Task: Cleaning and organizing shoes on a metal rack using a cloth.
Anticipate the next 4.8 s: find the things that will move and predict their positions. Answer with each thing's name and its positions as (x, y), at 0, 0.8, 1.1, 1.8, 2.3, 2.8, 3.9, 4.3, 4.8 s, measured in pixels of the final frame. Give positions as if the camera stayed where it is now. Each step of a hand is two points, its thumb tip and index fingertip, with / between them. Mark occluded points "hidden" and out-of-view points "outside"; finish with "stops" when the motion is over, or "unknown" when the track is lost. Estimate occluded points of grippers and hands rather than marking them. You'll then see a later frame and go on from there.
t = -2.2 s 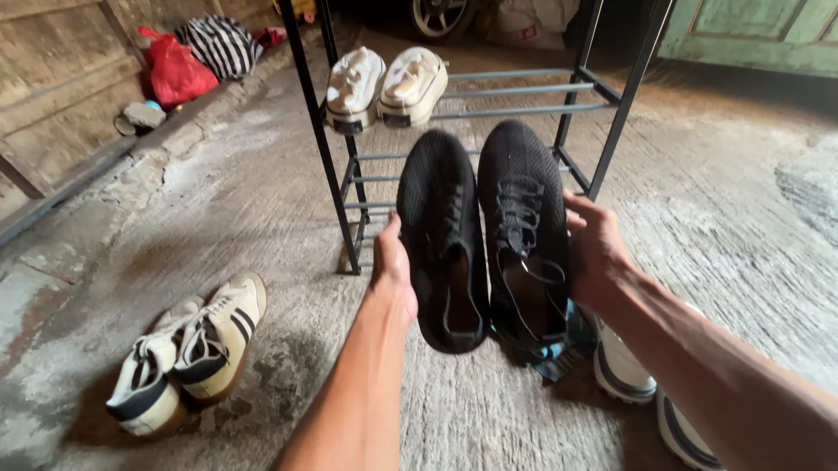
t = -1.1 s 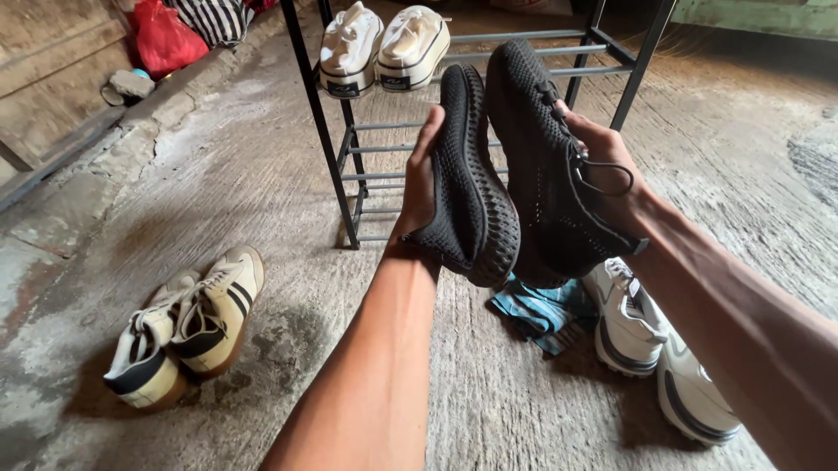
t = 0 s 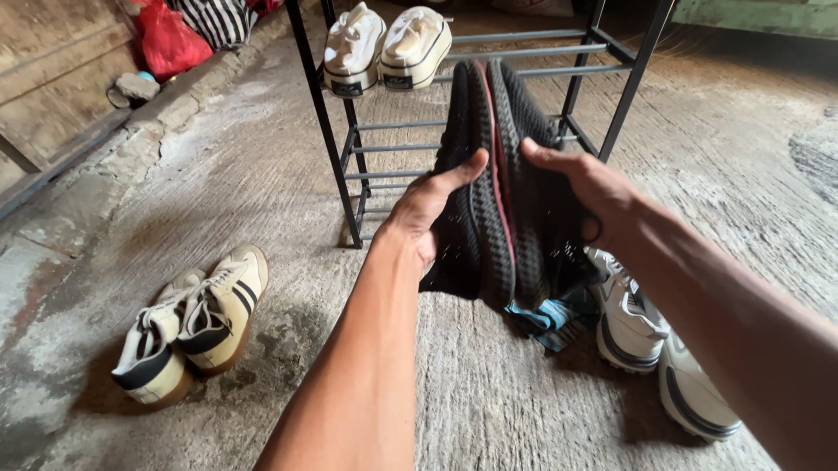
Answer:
black knit sneaker with red sole: (471, 190) (454, 225) (451, 221) (446, 221) (443, 228) (444, 226) (467, 231) (467, 228) (467, 235)
black knit sneaker with red sole: (534, 190) (516, 225) (524, 222) (548, 212) (543, 219) (540, 219) (518, 232) (525, 229) (536, 234)
left hand: (481, 156)/(482, 167) (468, 199)/(480, 205) (454, 197)/(466, 209) (402, 200)/(431, 178) (402, 207)/(425, 187) (394, 201)/(411, 198) (467, 192)/(480, 202) (467, 191)/(478, 202) (477, 191)/(481, 209)
right hand: (522, 148)/(521, 190) (510, 191)/(499, 215) (527, 180)/(514, 199) (562, 190)/(532, 185) (563, 195)/(533, 185) (563, 186)/(532, 183) (511, 189)/(505, 212) (518, 189)/(505, 206) (523, 185)/(508, 213)

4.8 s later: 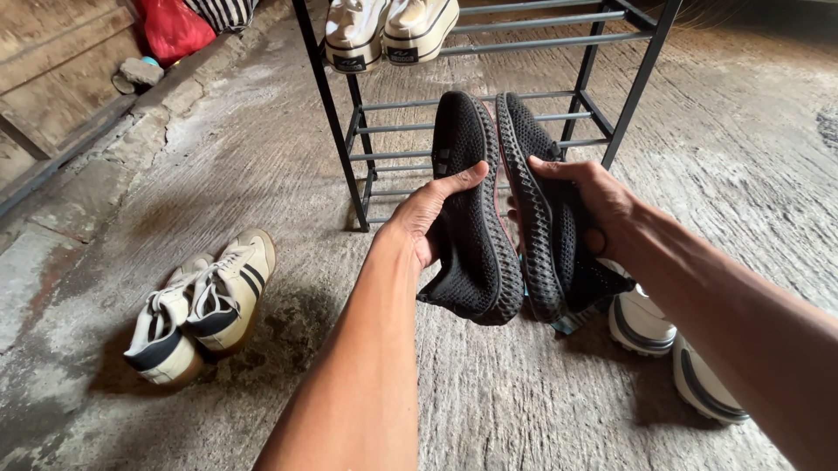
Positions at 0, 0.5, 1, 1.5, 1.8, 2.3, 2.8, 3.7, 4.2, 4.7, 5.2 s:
black knit sneaker with red sole: (471, 212) (460, 216) (468, 217) (468, 218) (491, 176) (508, 39) outside outside outside outside outside
black knit sneaker with red sole: (543, 209) (541, 211) (548, 217) (562, 202) (594, 153) (633, 10) outside outside outside outside outside
left hand: (482, 166)/(487, 186) (424, 147)/(456, 189) (420, 172)/(456, 178) (414, 197)/(442, 184) (439, 166)/(462, 131) outside outside outside (460, 6)/outside (487, 9)/(481, 7) (491, 8)/(481, 18)
right hand: (530, 158)/(515, 188) (563, 129)/(528, 207) (561, 173)/(546, 195) (601, 179)/(579, 179) (639, 135)/(611, 123) outside outside outside outside outside outside

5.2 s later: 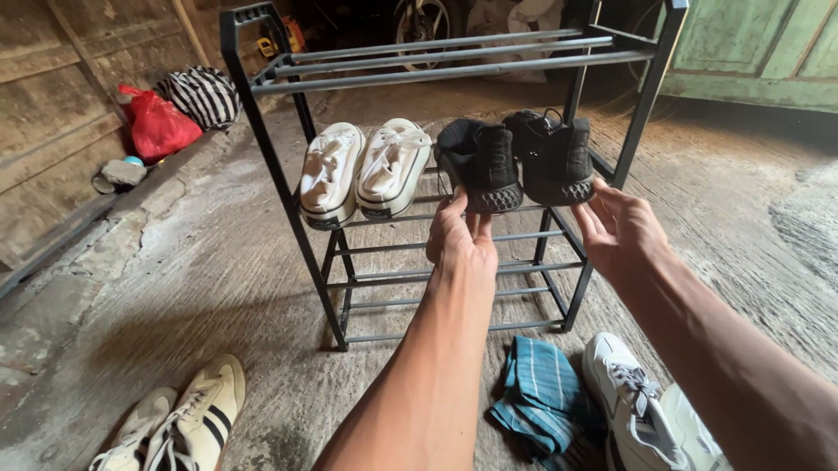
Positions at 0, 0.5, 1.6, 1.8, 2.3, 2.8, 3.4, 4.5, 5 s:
black knit sneaker with red sole: (481, 164) (493, 197) stops
black knit sneaker with red sole: (551, 157) (568, 195) stops
white running shoe with gray laces: (628, 403) (628, 403) (628, 403) (628, 403) (641, 431) (607, 422) (456, 467) outside outside
white running shoe with gray laces: (691, 429) (691, 429) (691, 429) (691, 429) (691, 429) (691, 429) (691, 429) (691, 429) outside
left hand: (462, 192)/(454, 193) (300, 192)/(320, 199) (390, 290)/(399, 301) (477, 349)/(483, 355) outside (544, 443)/(537, 444) (449, 467)/(431, 434) outside/(417, 468) outside/(401, 450)
right hand: (600, 188)/(598, 179) (402, 215)/(385, 231) (451, 280)/(447, 279) (518, 337)/(512, 333) (645, 428)/(675, 401) (630, 433)/(641, 424) outside/(480, 429) unknown

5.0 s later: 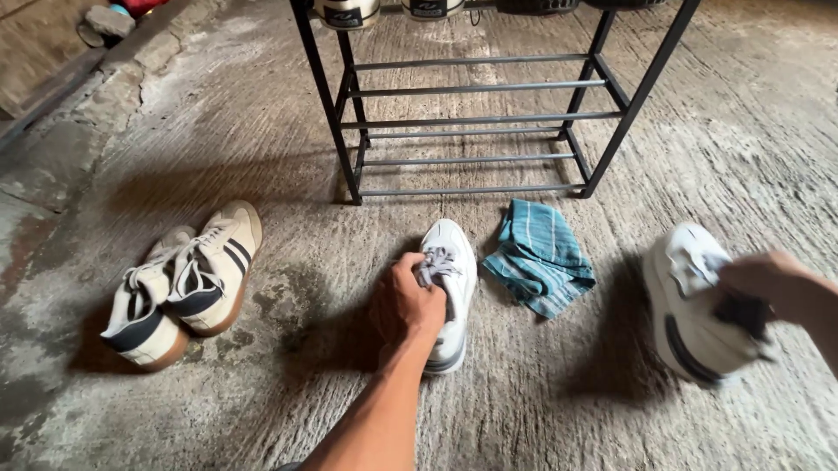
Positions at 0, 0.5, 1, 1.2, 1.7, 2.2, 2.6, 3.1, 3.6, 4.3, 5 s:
white running shoe with gray laces: (448, 294) (425, 283) (427, 289) (428, 289) (447, 284) (455, 289) (461, 289) (464, 302) (464, 302) (493, 283) (506, 290)
white running shoe with gray laces: (703, 304) (508, 275) (496, 288) (496, 288) (496, 288) (511, 298) (523, 285) (536, 261) (450, 210) (426, 280) (433, 264)
teal striped cloth: (540, 256) (540, 256) (545, 252) (546, 255) (623, 270) (655, 274) stops
left hand: (432, 287)/(420, 259) (416, 278)/(404, 255) (416, 283)/(405, 261) (418, 286)/(407, 263) (433, 281)/(426, 259) (440, 283)/(429, 269) (450, 287)/(434, 270) (438, 258)/(432, 257) (436, 219)/(434, 207) (408, 280)/(399, 258) (474, 267)/(471, 221)
right hand: (719, 274)/(718, 279) (526, 260)/(530, 234) (555, 248)/(584, 255) (564, 250)/(586, 264) (670, 238)/(689, 262) (519, 281)/(521, 288) (537, 277)/(545, 248) (549, 249)/(549, 241) (478, 193)/(479, 181) (505, 269)/(511, 251) (528, 246)/(521, 253)

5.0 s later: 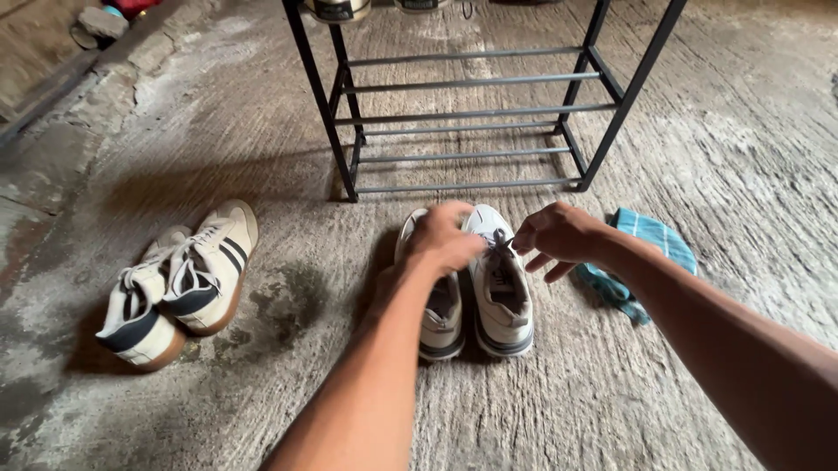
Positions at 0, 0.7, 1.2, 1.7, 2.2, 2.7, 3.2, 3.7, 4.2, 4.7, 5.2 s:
white running shoe with gray laces: (499, 280) (503, 277) (499, 275) (497, 274) (503, 272) (503, 268) (501, 275) (510, 282) (539, 293) (541, 297) (534, 294)
left hand: (466, 258)/(463, 212) (500, 225)/(489, 238) (488, 246)/(485, 240) (443, 219)/(386, 201) (477, 261)/(484, 238) (475, 256)/(483, 245) (489, 254)/(479, 247) (487, 273)/(483, 254) (512, 266)/(507, 265) (521, 285)/(489, 274) (472, 262)/(459, 261)
right hand: (520, 235)/(513, 242) (550, 205)/(542, 202) (545, 205)/(527, 208) (559, 228)/(565, 227) (520, 248)/(524, 222) (521, 252)/(519, 244) (513, 275)/(500, 257) (515, 246)/(522, 241) (546, 261)/(555, 256) (566, 285)/(571, 278) (609, 258)/(626, 271)

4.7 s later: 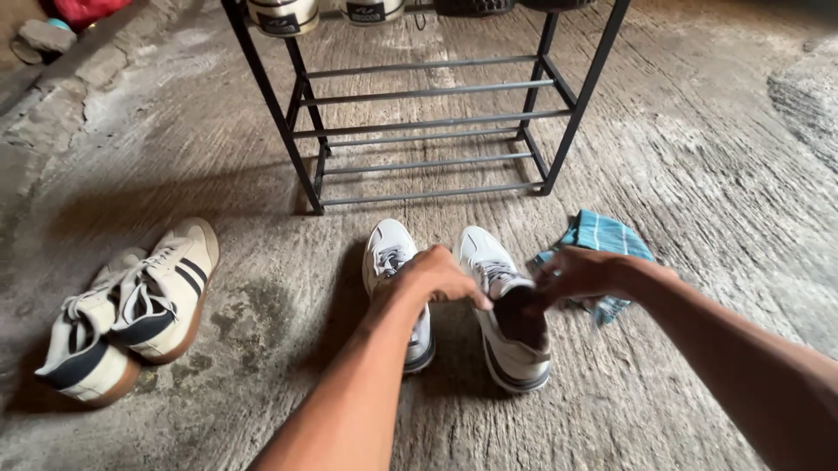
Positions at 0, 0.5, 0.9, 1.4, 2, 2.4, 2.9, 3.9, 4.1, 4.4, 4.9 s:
left hand: (484, 298)/(452, 289) (436, 277)/(423, 276) (479, 227)/(475, 236) (492, 218)/(500, 208) (495, 212)/(467, 206) (496, 203)/(475, 193) (484, 194)/(473, 206) (404, 274)/(375, 249) (400, 267)/(380, 239) (460, 269)/(479, 250) (466, 273)/(466, 276)
right hand: (528, 295)/(534, 288) (569, 267)/(585, 279) (541, 204)/(543, 216) (510, 217)/(500, 217) (499, 198)/(498, 214) (510, 207)/(505, 220) (507, 187)/(497, 206) (590, 270)/(598, 291) (578, 271)/(596, 285) (525, 266)/(520, 265) (527, 268)/(529, 274)

